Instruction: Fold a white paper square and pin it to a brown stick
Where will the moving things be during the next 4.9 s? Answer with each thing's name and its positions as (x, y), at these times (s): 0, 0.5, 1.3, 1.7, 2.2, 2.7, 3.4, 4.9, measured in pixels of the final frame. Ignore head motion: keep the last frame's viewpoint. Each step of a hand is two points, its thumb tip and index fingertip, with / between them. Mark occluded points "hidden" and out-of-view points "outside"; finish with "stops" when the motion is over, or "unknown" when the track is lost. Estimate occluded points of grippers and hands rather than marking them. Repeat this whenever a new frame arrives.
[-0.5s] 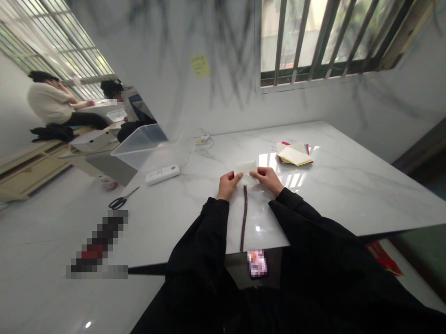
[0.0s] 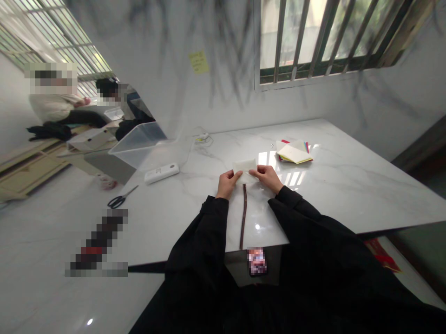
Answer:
right hand: (249, 171)/(255, 176) (249, 171)/(255, 177) (249, 171)/(255, 176) (249, 171)/(256, 176) (249, 171)/(256, 176) (249, 171)/(255, 176) (248, 172)/(247, 174) (247, 173)/(246, 173)

